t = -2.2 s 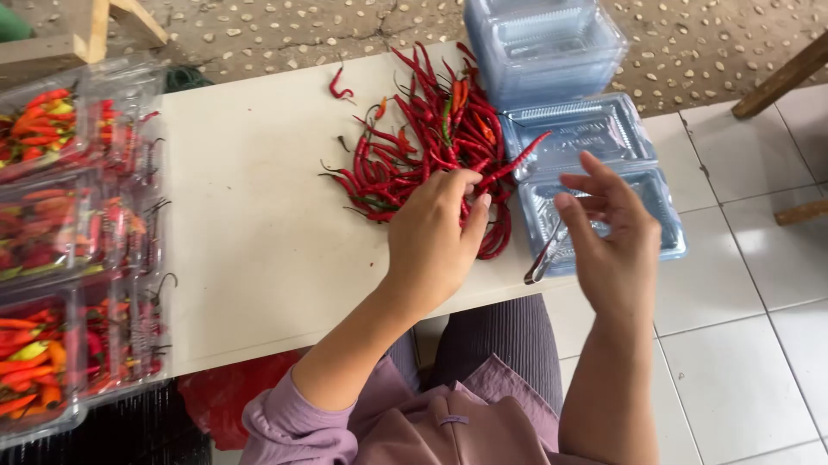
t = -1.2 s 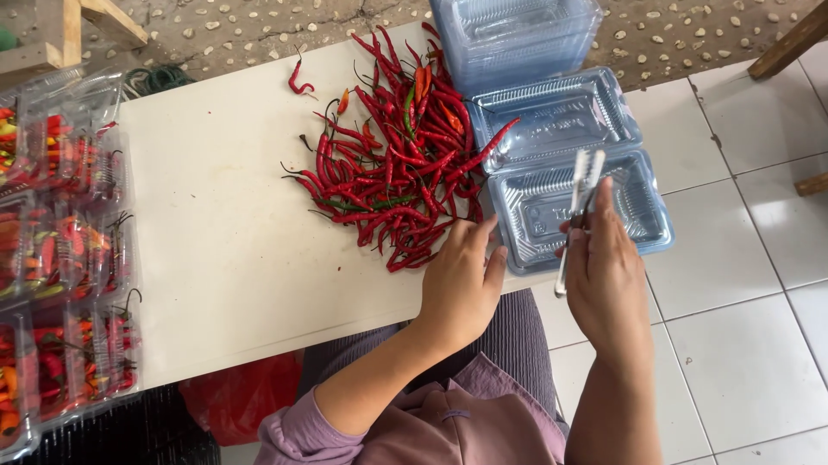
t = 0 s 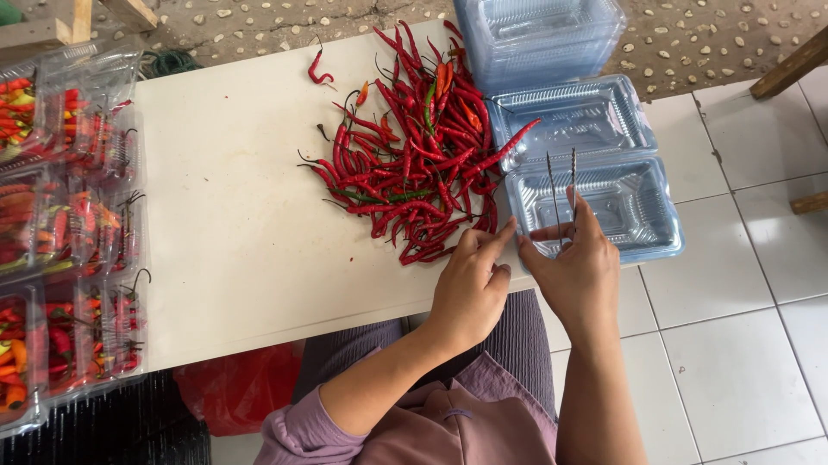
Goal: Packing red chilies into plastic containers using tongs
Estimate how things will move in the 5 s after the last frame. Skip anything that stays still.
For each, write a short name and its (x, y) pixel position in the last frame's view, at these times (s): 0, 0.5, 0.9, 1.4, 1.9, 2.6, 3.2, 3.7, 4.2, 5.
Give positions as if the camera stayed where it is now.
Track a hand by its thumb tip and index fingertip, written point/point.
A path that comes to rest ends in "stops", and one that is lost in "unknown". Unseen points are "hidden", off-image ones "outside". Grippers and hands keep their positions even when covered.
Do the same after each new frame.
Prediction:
metal tongs: (563, 201) (565, 201) (561, 199) (551, 208) (560, 205) (601, 194) (553, 219) (547, 205) (483, 200) (443, 225)
clear plastic clamshell container: (582, 165) (582, 165) (582, 165) (582, 165) (582, 165) (583, 158) (557, 163) (445, 164) (224, 148) (248, 189)
left hand: (501, 271)/(511, 223) (499, 273)/(512, 227) (500, 273)/(515, 231) (500, 273)/(514, 233) (508, 276)/(521, 237) (515, 245)/(528, 222) (499, 220)/(488, 213) (340, 208)/(347, 168) (185, 234)/(150, 194) (221, 245)/(175, 230)
right hand: (523, 244)/(569, 191) (526, 245)/(569, 194) (529, 239)/(566, 191) (521, 247)/(560, 195) (530, 249)/(559, 199) (558, 242)/(580, 195) (505, 263)/(526, 222) (510, 242)/(515, 229) (476, 243)/(480, 200) (457, 245)/(452, 224)

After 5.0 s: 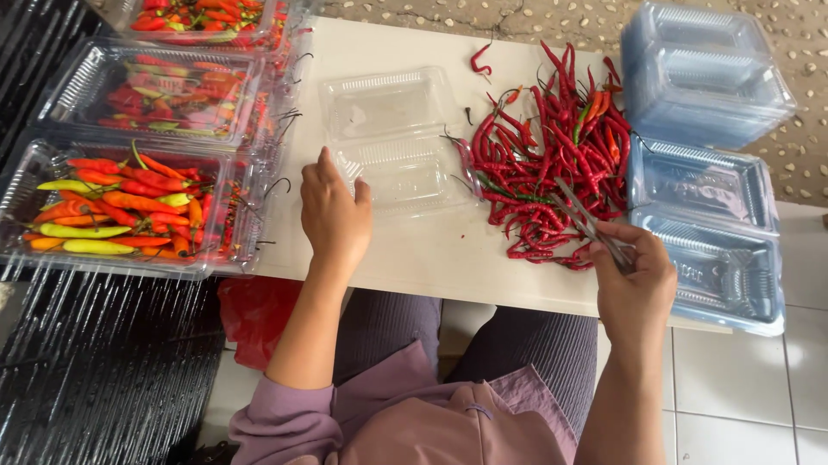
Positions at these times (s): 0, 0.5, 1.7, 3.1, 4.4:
metal tongs: (593, 226) (633, 202) (664, 177) (476, 171) (538, 188)
clear plastic clamshell container: (392, 139) (400, 134) (416, 140) (417, 144) (402, 141)
left hand: (357, 180)/(323, 152) (351, 151)/(316, 130) (355, 125)/(362, 106) (355, 130)/(357, 110) (336, 127)/(346, 108)
right hand: (599, 248)/(602, 228) (626, 209)/(643, 194) (681, 167)/(694, 176) (482, 164)/(486, 158) (534, 189)/(545, 179)

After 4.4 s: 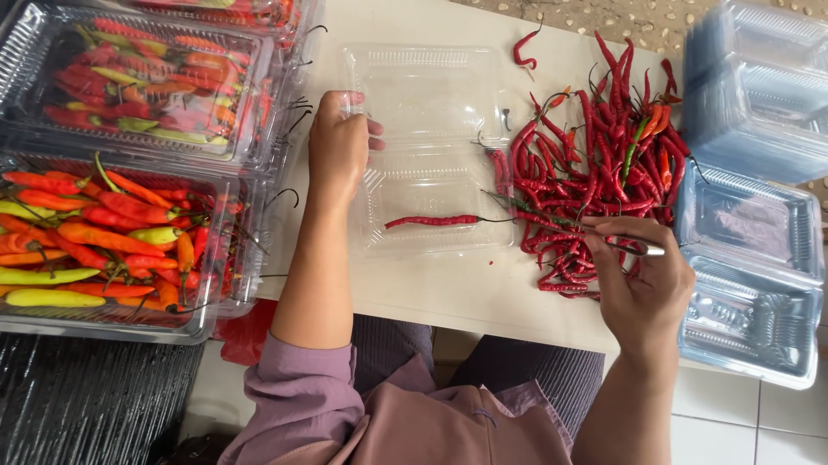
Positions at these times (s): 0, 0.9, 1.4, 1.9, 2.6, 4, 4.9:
metal tongs: (598, 236) (690, 227) (655, 199) (640, 206) (494, 202) (658, 233) (650, 234)
slender wavy red chili: hidden (614, 175) (603, 185) (528, 171) (424, 223) stops
long green chili: (540, 214) (540, 214) (540, 214) (540, 214) (540, 214) (540, 214) (567, 211)
right hand: (592, 235)/(610, 228) (688, 226)/(709, 230) (651, 204)/(660, 195) (623, 191)/(649, 198) (484, 201)/(492, 195) (650, 227)/(673, 225) (644, 228)/(658, 230)

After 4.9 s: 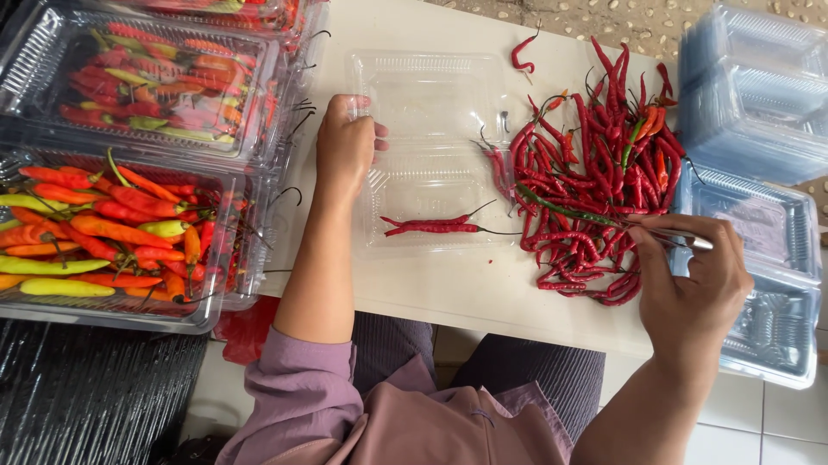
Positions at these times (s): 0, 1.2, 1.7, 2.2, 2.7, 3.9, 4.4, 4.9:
metal tongs: (647, 230) (601, 202) (624, 192) (587, 196) (500, 208) (674, 220) (666, 243) (682, 221)
long green chili: (567, 211) (532, 200) (570, 172) (474, 187) (432, 213) (439, 218) stops
arched red chili: hidden hidden hidden hidden hidden (563, 236) (566, 233) (551, 195)
right hand: (640, 224)/(655, 226) (602, 189)/(616, 190) (633, 175)/(654, 184) (585, 191)/(608, 188) (497, 207)/(505, 198) (671, 205)/(704, 213) (659, 241)/(679, 236) (681, 206)/(709, 219)

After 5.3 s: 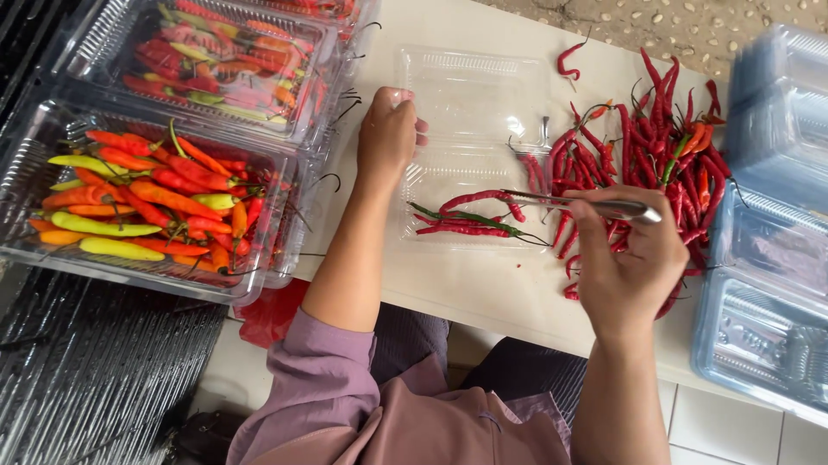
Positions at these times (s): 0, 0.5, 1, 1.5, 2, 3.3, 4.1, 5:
metal tongs: (582, 205) (561, 211) (571, 210) (552, 212) (542, 212) (753, 318) (683, 318) (583, 210)
short red chili: hidden hidden hidden hidden hidden hidden (619, 304) (506, 205)
right hand: (582, 201)/(598, 198) (560, 209)/(572, 202) (567, 209)/(586, 202) (553, 211)/(563, 204) (540, 212)/(547, 204) (736, 314)/(769, 321) (672, 321)/(689, 317) (578, 210)/(592, 205)

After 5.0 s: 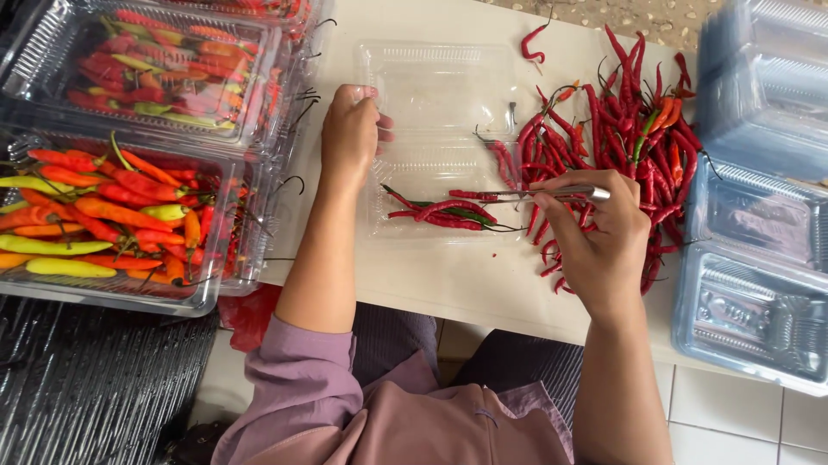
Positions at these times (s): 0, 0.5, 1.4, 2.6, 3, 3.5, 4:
metal tongs: (543, 195) (669, 256) (687, 254) (530, 185) (577, 187) (707, 267) (738, 272)
small curved red chili: hidden hidden (564, 242) (475, 187) (466, 179) stops
right hand: (539, 195)/(551, 189) (650, 251)/(671, 252) (672, 247)/(699, 252) (526, 181)/(533, 180) (571, 184)/(581, 178) (691, 265)/(715, 261) (727, 266)/(749, 272)

